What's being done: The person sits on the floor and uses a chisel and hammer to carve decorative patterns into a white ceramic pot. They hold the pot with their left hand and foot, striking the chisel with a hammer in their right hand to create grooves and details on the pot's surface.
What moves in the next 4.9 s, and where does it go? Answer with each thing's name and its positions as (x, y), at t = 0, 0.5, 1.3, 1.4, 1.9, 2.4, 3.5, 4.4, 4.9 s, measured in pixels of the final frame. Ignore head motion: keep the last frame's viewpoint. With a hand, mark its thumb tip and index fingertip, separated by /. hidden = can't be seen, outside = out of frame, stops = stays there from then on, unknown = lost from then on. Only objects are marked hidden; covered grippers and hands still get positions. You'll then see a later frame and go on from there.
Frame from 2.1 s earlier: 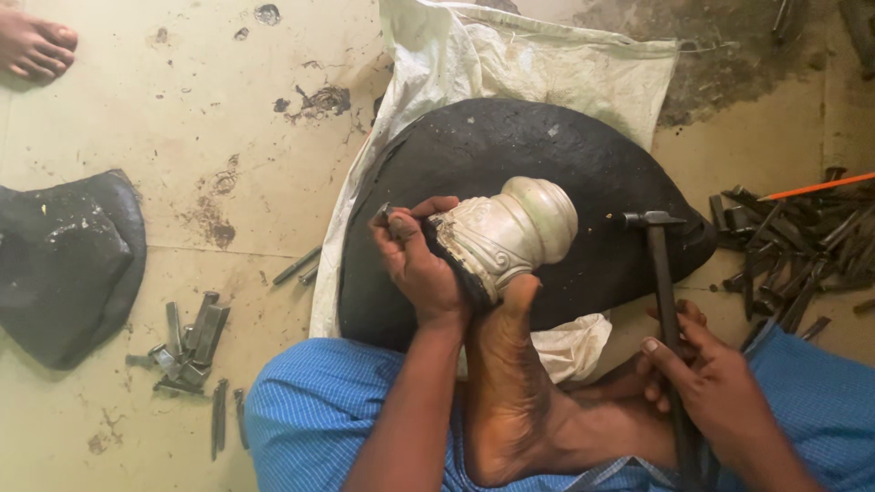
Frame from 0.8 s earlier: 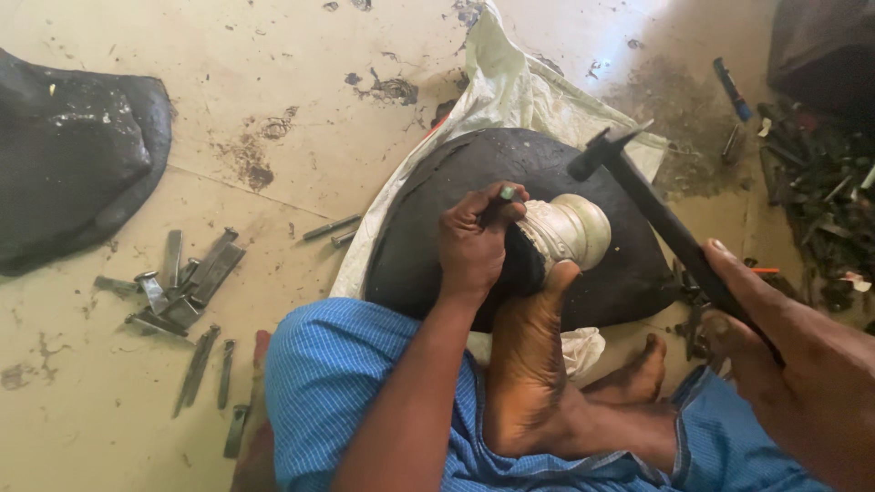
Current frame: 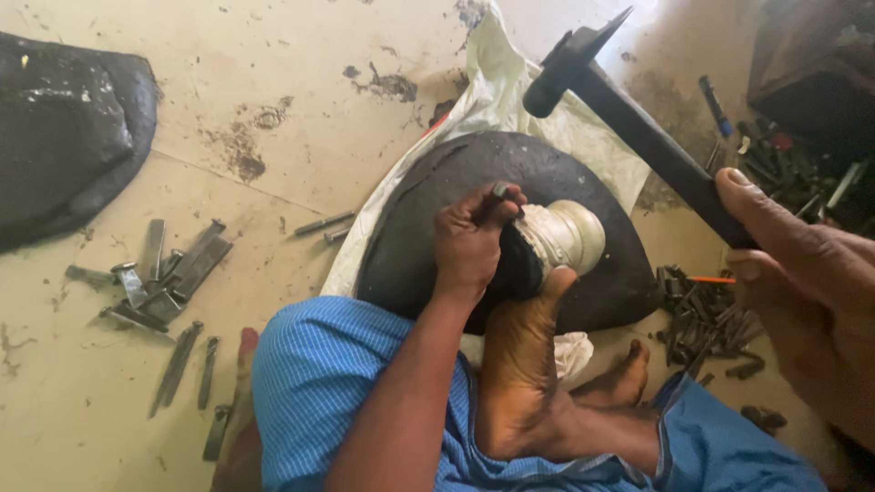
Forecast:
dark-handled hammer: (656, 150) (595, 194) (687, 140) (700, 132) (681, 190) (716, 195) (600, 252) (602, 274) (704, 313)
small steel chisel: (494, 198) (503, 205) (509, 212) (509, 211) (505, 209) (512, 215) (521, 222) (527, 222) (532, 234)
left hand: (519, 204)/(516, 190) (522, 210)/(525, 196) (524, 220)/(526, 204) (524, 219)/(528, 204) (522, 215)/(524, 200) (524, 222)/(530, 212) (527, 225)/(537, 208) (533, 226)/(545, 215) (533, 231)/(546, 219)
right hand: (707, 277)/(707, 195) (675, 286)/(659, 215) (703, 290)/(704, 224) (691, 289)/(686, 223) (760, 318)/(776, 250) (722, 335)/(737, 261) (684, 365)/(675, 302) (678, 398)/(672, 334) (672, 401)/(669, 344)

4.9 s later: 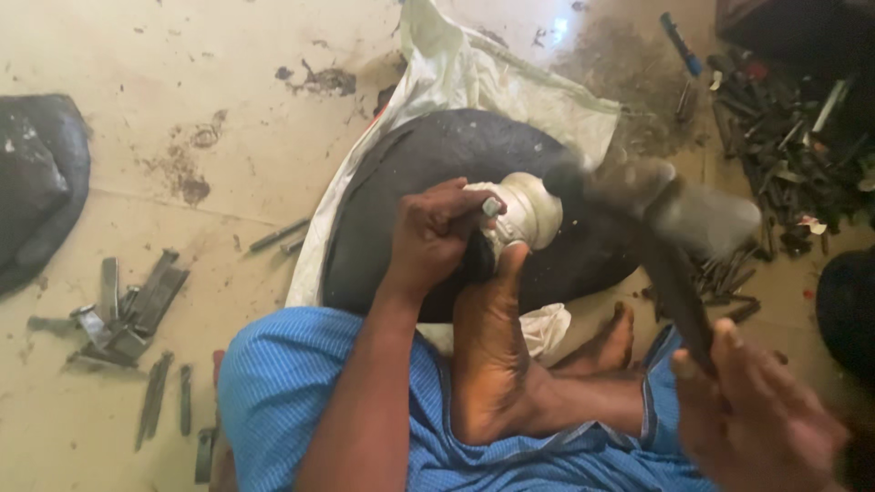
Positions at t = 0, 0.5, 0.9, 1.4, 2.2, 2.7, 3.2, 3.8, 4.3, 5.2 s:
dark-handled hammer: (670, 267) (613, 253) (649, 289) (644, 291) (613, 323) (612, 336) (639, 257) (594, 222) (561, 204) (547, 170)
small steel chisel: (484, 210) (491, 216) (494, 221) (500, 228) (505, 243) (505, 250) (353, 165) (400, 169) (446, 166) (445, 177)
left hand: (485, 208)/(495, 194) (484, 212)/(499, 200) (487, 217)/(502, 206) (476, 231)/(502, 214) (480, 244)/(511, 224) (489, 251)/(514, 231) (361, 163)/(354, 159) (423, 185)/(410, 166) (463, 182)/(444, 174) (455, 189)/(437, 178)
right hand: (648, 360)/(636, 304) (655, 360)/(663, 314) (647, 365)/(653, 317) (657, 368)/(673, 335) (643, 381)/(651, 353) (652, 372)/(660, 353) (623, 314)/(622, 314) (607, 292)/(612, 259) (590, 245)/(576, 214) (597, 185)/(576, 158)

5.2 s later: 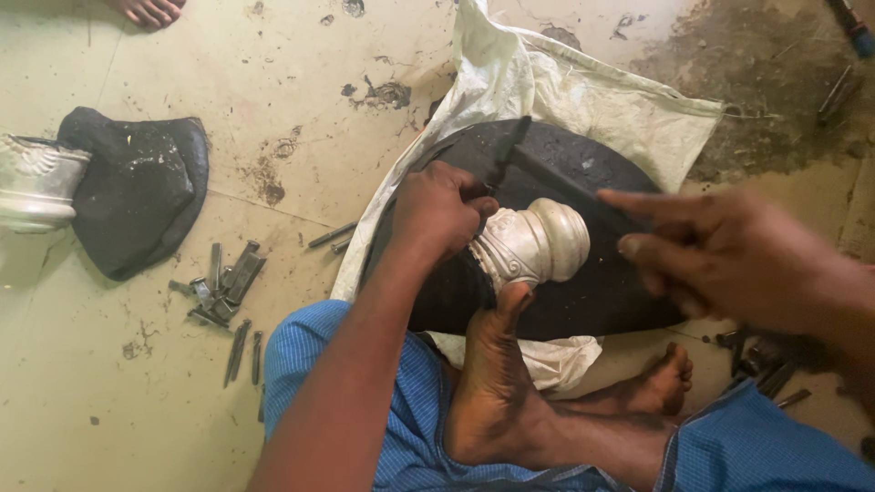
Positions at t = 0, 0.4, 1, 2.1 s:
dark-handled hammer: (581, 198) (606, 186) (588, 207) (655, 134)
right hand: (635, 221)/(623, 185) (673, 222)/(660, 178) (665, 251)/(638, 215) (716, 226)/(694, 237)

